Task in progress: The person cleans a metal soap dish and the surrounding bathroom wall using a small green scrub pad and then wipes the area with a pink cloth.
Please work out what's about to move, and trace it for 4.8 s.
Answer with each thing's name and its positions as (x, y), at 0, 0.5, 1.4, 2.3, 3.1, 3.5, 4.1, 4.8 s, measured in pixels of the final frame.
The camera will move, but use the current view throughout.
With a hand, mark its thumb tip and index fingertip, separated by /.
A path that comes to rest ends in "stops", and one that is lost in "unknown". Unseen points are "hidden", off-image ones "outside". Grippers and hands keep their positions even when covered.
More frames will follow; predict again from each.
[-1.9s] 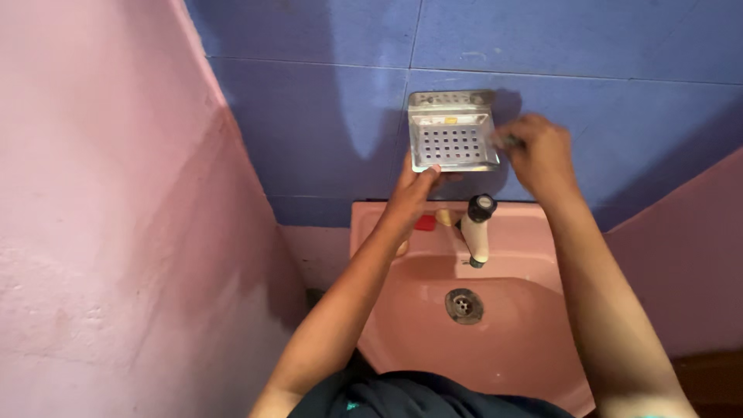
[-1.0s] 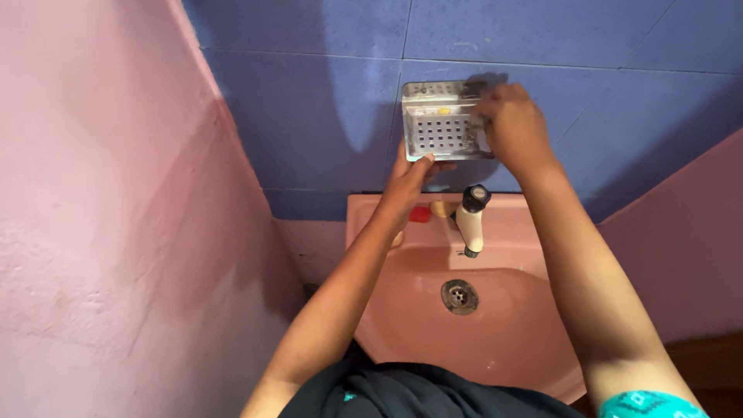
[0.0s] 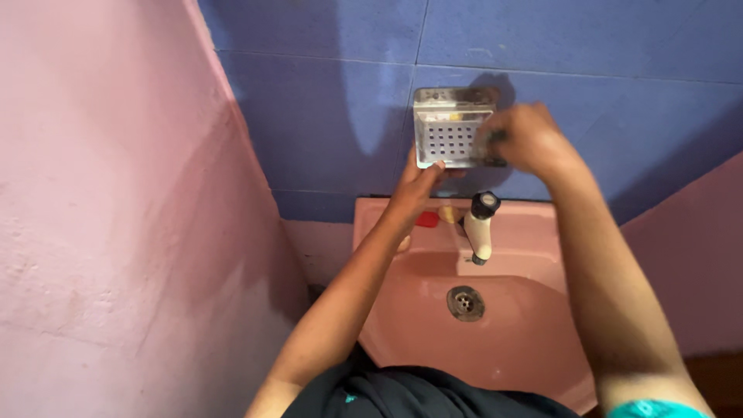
green scrub pad: (492, 139) (491, 145) (455, 152) (429, 124) (447, 147) (425, 120) (473, 162) (466, 156)
left hand: (441, 161)/(434, 134) (440, 159)/(431, 130) (439, 159)/(438, 132) (441, 161)/(438, 138) (442, 165)/(438, 143) (442, 159)/(440, 138) (445, 178)/(433, 143) (427, 163)/(432, 136)
right hand: (496, 148)/(480, 136) (490, 160)/(479, 145) (468, 150)/(448, 147) (443, 132)/(429, 120) (443, 155)/(426, 147) (434, 129)/(418, 118) (491, 161)/(458, 161) (476, 153)/(461, 143)

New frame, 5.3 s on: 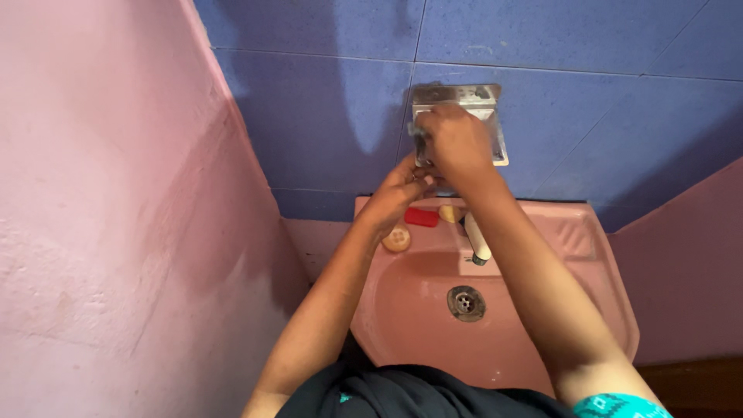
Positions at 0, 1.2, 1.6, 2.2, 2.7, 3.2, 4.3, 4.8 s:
green scrub pad: (417, 131) (468, 112) (463, 93) (490, 95) (444, 102) (420, 109) (464, 81) (442, 95)
left hand: (431, 179)/(438, 155) (430, 160)/(436, 146) (430, 162)/(436, 153) (434, 162)/(438, 150) (432, 163)/(436, 151) (436, 164)/(441, 147) stops
right hand: (430, 136)/(422, 127) (474, 117)/(467, 101) (462, 95)/(471, 84) (501, 106)/(495, 92) (453, 113)/(448, 101) (432, 118)/(429, 113) (476, 97)/(473, 87) (457, 108)/(451, 99)

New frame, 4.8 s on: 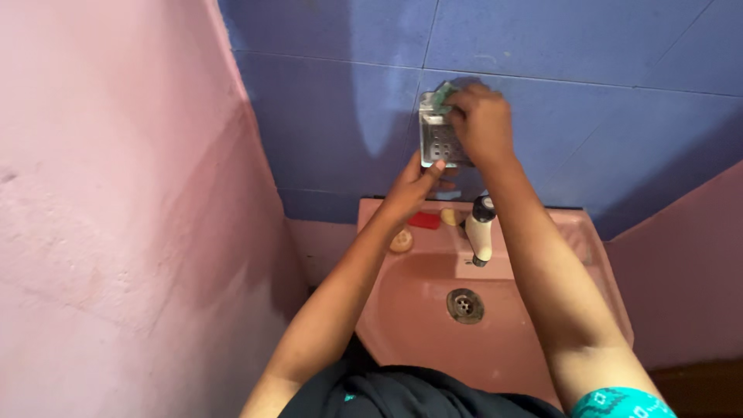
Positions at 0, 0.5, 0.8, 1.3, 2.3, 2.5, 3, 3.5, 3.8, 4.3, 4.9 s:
green scrub pad: (442, 98) (418, 107) (420, 108) (471, 113) (437, 144) (452, 153) (486, 166) (483, 150) (479, 133) (491, 166) (461, 157)
left hand: (441, 162)/(443, 150) (438, 164)/(443, 151) (440, 163)/(443, 150) (443, 165)/(445, 151) (438, 168)/(437, 157) (436, 168)/(436, 154) (435, 165)/(436, 147) (432, 161)/(432, 150) (432, 161)/(430, 150) (438, 162)/(439, 149) (415, 155)/(431, 151)
right hand: (457, 110)/(451, 102) (426, 119)/(428, 103) (427, 103)/(438, 99) (496, 106)/(499, 105) (437, 140)/(438, 126) (450, 161)/(448, 144) (496, 168)/(488, 158) (495, 147)/(490, 137) (491, 130)/(487, 122) (504, 171)/(491, 162) (466, 158)/(453, 148)

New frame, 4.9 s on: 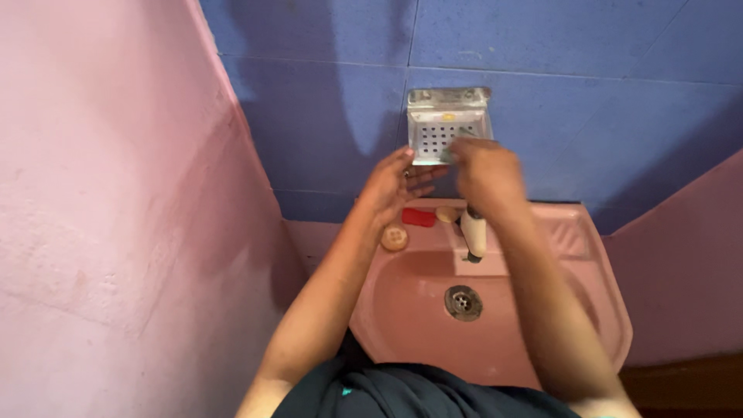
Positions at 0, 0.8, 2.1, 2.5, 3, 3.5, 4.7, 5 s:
green scrub pad: (453, 152) (457, 147) (446, 173) (446, 171) (446, 169) (454, 172) hidden hidden
left hand: (409, 152)/(425, 148) (406, 145)/(415, 131) (409, 143)/(418, 129) stops
right hand: (458, 154)/(445, 143) (462, 148)/(452, 131) (520, 170)/(461, 152) (507, 159)/(456, 142) (468, 167)/(459, 153) (466, 166)/(465, 145) (453, 153)/(447, 138) (484, 129)/(474, 121)

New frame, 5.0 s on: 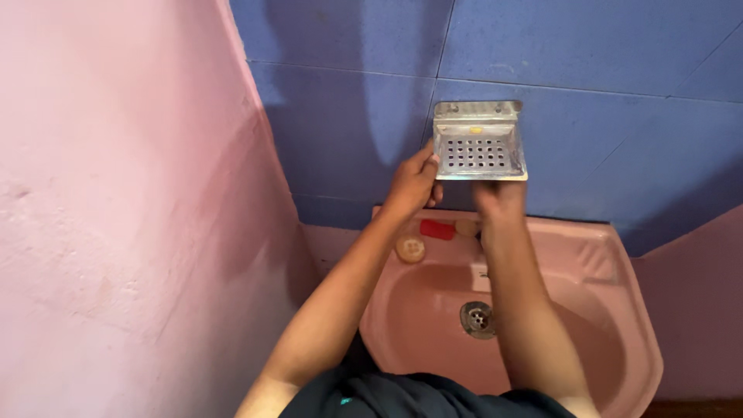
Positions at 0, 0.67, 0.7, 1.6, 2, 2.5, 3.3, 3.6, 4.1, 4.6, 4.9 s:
green scrub pad: hidden (429, 138) (432, 136) (529, 136) (530, 190) (425, 152) (478, 151) (471, 164) (504, 161) (499, 149) (438, 130)
left hand: (437, 157)/(442, 139) (440, 159)/(427, 138) (442, 160)/(425, 139) (437, 161)/(419, 124) (434, 153)/(446, 155) (385, 154)/(447, 148) (387, 154)/(442, 150) (391, 153)/(430, 146) (434, 187)/(434, 151) (432, 195)/(432, 158) (430, 182)/(434, 162)
right hand: (510, 147)/(500, 139) (481, 150)/(456, 153) (486, 151)/(460, 154) (531, 146)/(534, 136) (527, 195)/(537, 184) (437, 159)/(431, 147) (479, 161)/(487, 135) (470, 192)/(465, 172) (471, 196)/(497, 169) (463, 179)/(490, 159) (433, 155)/(435, 136)

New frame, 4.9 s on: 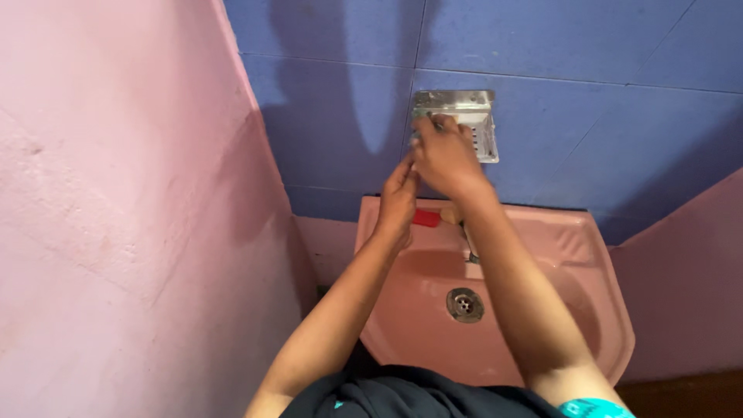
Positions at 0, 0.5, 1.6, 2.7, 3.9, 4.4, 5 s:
green scrub pad: (421, 117) (434, 155) (470, 135) (494, 94) (542, 136) (506, 224) (476, 274)
left hand: (416, 168)/(420, 149) (421, 163)/(425, 149) (413, 161)/(429, 152) (426, 159)/(427, 142) (423, 160)/(426, 148) (437, 190)/(439, 188) (492, 217)/(484, 196)
right hand: (418, 141)/(420, 124) (452, 169)/(435, 152) (472, 149)/(471, 141) (464, 125)/(485, 92) (515, 173)/(546, 136) (507, 224)/(519, 213) (489, 259)/(467, 251)

